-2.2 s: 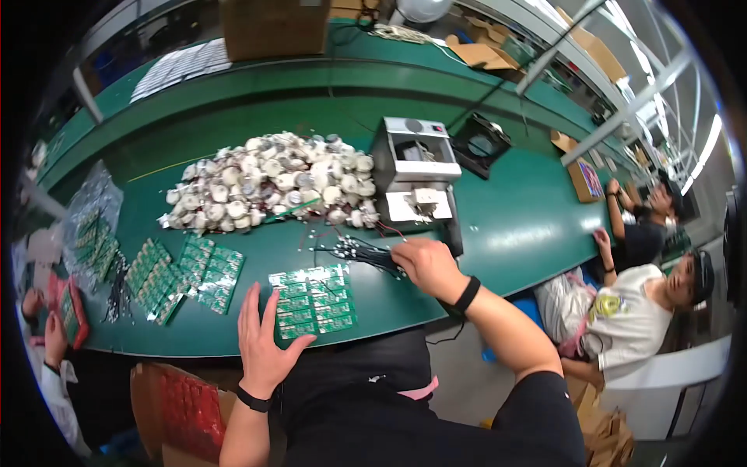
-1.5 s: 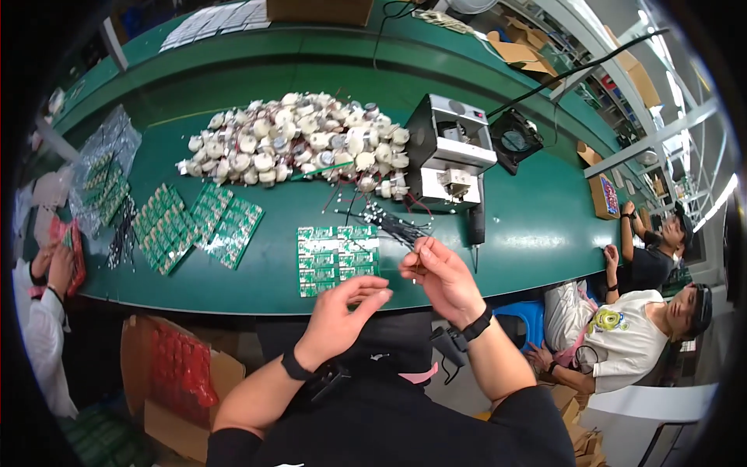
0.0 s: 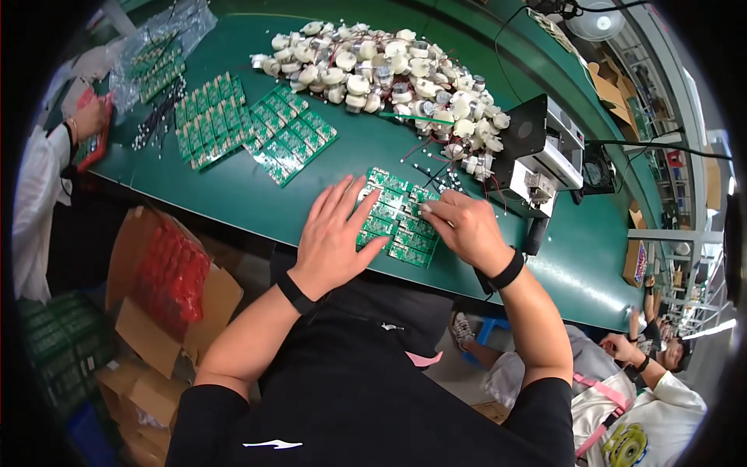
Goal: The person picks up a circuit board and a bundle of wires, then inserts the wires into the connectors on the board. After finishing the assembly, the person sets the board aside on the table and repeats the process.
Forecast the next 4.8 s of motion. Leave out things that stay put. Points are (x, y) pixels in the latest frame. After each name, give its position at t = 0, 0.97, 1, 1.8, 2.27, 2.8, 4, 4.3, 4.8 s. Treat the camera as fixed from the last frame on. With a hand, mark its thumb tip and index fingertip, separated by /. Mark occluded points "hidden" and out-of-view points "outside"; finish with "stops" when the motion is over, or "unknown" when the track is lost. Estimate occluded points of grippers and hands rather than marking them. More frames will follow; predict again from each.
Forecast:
black wire with white connectors: (427, 201) (393, 215) (394, 216) hidden hidden hidden hidden hidden hidden
left hand: (383, 239)/(376, 193) (382, 244)/(377, 197) (382, 246)/(376, 199) (362, 222)/(361, 187) (362, 219)/(368, 185) (371, 197)/(369, 186) (389, 225)/(394, 197) (378, 243)/(382, 200) (356, 237)/(361, 194)
right hand: (428, 217)/(432, 212) (429, 225)/(433, 222) (430, 228)/(434, 225) (365, 207)/(368, 205) (373, 205)/(379, 204) (427, 267)/(434, 262) (591, 384)/(583, 395) (568, 365)/(562, 376) (527, 303)/(521, 312)

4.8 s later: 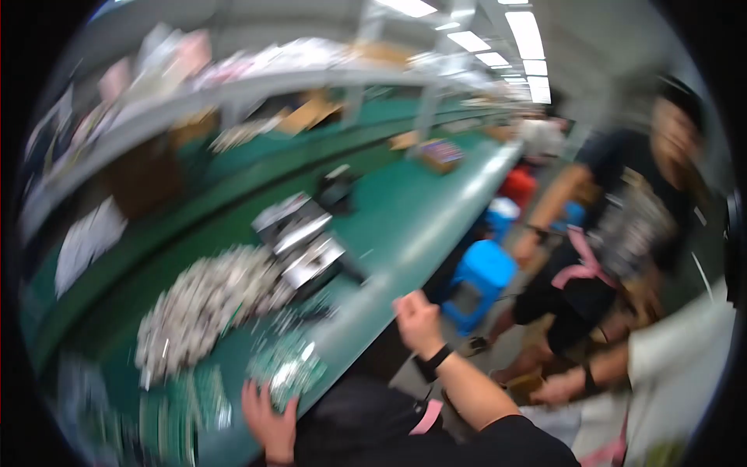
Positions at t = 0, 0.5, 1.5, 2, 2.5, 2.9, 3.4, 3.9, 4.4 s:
green circuit board panel: (164, 430) (164, 430) (164, 430) (164, 430) (164, 430) (164, 430) (164, 430) (162, 424) (276, 381)
black wire with white connectors: hidden hidden (350, 320) (349, 338) (350, 333) (333, 346) hidden hidden hidden
left hand: (296, 399)/(267, 380) (303, 412)/(273, 396) (311, 401)/(281, 386) (338, 379)/(340, 372) (347, 381)/(355, 380) (349, 389)/(338, 380) (182, 446)/(169, 461) (168, 449)/(166, 452) (285, 416)/(266, 404)
right hand: (400, 298)/(407, 304) (335, 327)/(338, 317) (344, 320)/(342, 319) (343, 343)/(339, 344) (344, 345)/(337, 351) (337, 348)/(333, 352) (333, 350)/(328, 353) (326, 356)/(325, 362) (358, 365)/(344, 359)

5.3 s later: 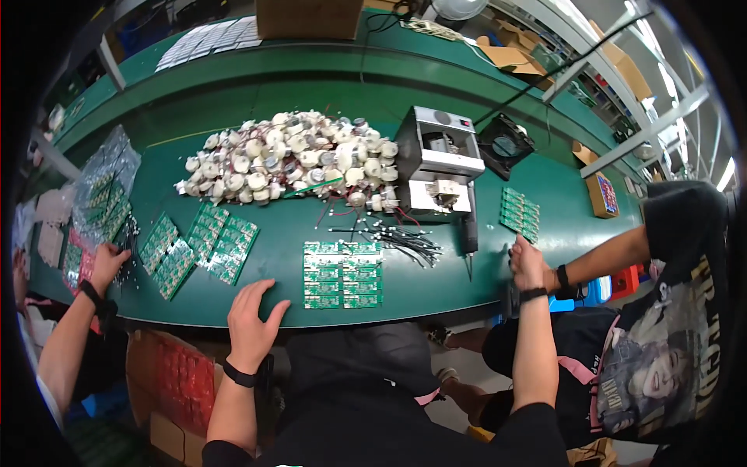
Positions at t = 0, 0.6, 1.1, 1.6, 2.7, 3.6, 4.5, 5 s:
green circuit board panel: (519, 215) (475, 218) stops
black wire with white connectors: hidden (372, 307) (387, 272) (381, 264) (362, 268) (553, 259) (518, 295) (437, 295)
left hand: (285, 306)/(271, 282) (365, 323)/(361, 305) (343, 316)/(334, 292) (337, 310)/(321, 279) (338, 309)/(322, 278) (378, 318)/(374, 288) (492, 336)/(526, 299) (401, 334)/(407, 297)
right hand: (515, 236)/(512, 242) (373, 318)/(369, 310) (371, 293)/(372, 288) (368, 285)/(364, 278) (370, 285)/(370, 278) (557, 260)/(546, 261) (526, 298)/(515, 298) (440, 295)/(439, 294)

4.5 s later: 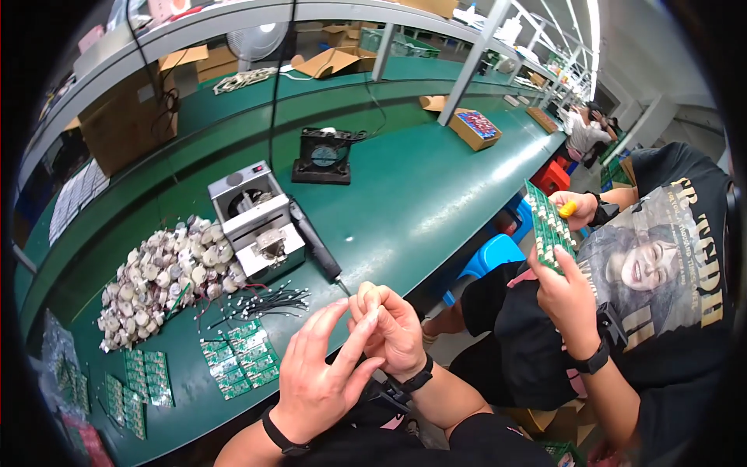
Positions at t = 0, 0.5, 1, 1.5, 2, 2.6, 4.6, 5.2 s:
bundle of black wires: (271, 304) (271, 304) (271, 304) (271, 304) (271, 304) (271, 304) (285, 313) (424, 178)
black wire with white connectors: (371, 309) (292, 349) (237, 342) (242, 357) (240, 365) (227, 346) stops
left hand: (374, 361)/(372, 314) (308, 391)/(282, 361) (250, 387)/(216, 372) (251, 386)/(217, 370) (252, 387)/(218, 370) (251, 395)/(217, 378) unknown
right hand: (377, 311)/(369, 315) (308, 346)/(306, 344) (266, 359)/(257, 357) (273, 361)/(262, 358) (275, 364)/(267, 358) (269, 318)/(263, 308) (311, 318)/(315, 309) (419, 192)/(427, 196)

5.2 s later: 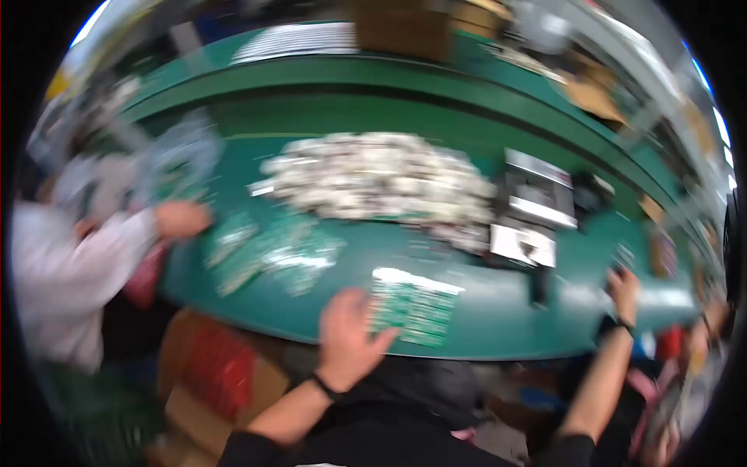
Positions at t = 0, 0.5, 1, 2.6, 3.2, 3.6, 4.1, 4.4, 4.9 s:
bundle of black wires: (621, 264) (584, 277) (591, 269) stops
small bunch of black wires: hidden hidden (639, 255) (349, 311) (386, 348) (377, 323) (385, 314) (387, 313) (390, 310)
black wire with white connectors: hidden hidden hidden (427, 326) (412, 339) (423, 314) (421, 312) stops
left hand: (388, 331)/(368, 300) (363, 327)/(347, 295) (379, 324)/(359, 292) (362, 332)/(370, 330) (406, 344)/(407, 335) (377, 321)/(368, 301) (381, 320)/(369, 296) (395, 326)/(382, 302) (389, 316)/(377, 295)
right hand: (605, 267)/(606, 275) (586, 272)/(585, 283) (631, 251)/(625, 259) (440, 331)/(435, 330) (415, 345)/(413, 344) (430, 326)/(427, 322) (429, 327)/(432, 324) (439, 331)/(441, 330) (429, 325)/(428, 321)

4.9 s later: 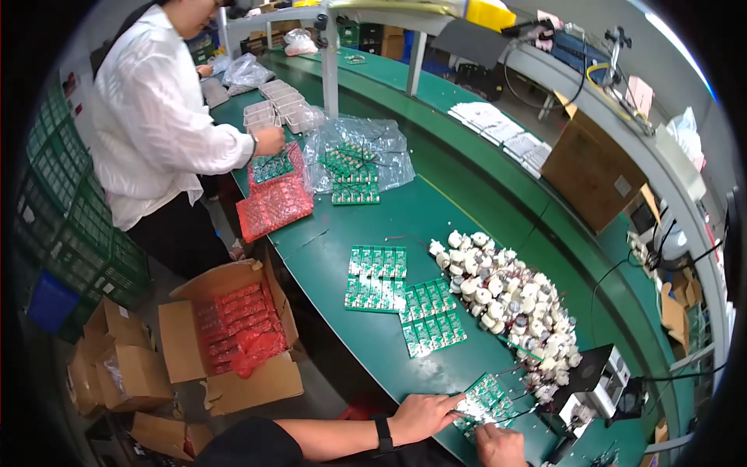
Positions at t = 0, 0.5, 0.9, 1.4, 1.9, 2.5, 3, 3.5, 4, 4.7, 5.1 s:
small bunch of black wires: (462, 413) (444, 387) (458, 428) (460, 389) (464, 432) (468, 447) (469, 449) hidden hidden hidden hidden
black wire with white connectors: (482, 425) (495, 450) outside hidden hidden hidden hidden hidden hidden hidden hidden
black wire with white connectors: hidden hidden (475, 422) (484, 442) (506, 405) (500, 379) (497, 382) (501, 379) hidden hidden hidden
left hand: (457, 417)/(462, 397) (448, 399)/(448, 393) (459, 428)/(459, 442) (458, 401)/(461, 409) (463, 429)/(471, 420) (453, 439)/(472, 431) (452, 441)/(471, 433) unknown
right hand: (478, 441)/(479, 438) (481, 444)/(484, 434) (477, 430)/(478, 423) (496, 420)/(493, 412) (501, 412)/(503, 408) (501, 394)/(504, 392) (501, 399)/(502, 395) (504, 398)/(505, 396) (504, 395)/(501, 389) (503, 409)/(504, 399) (518, 419)/(535, 400)

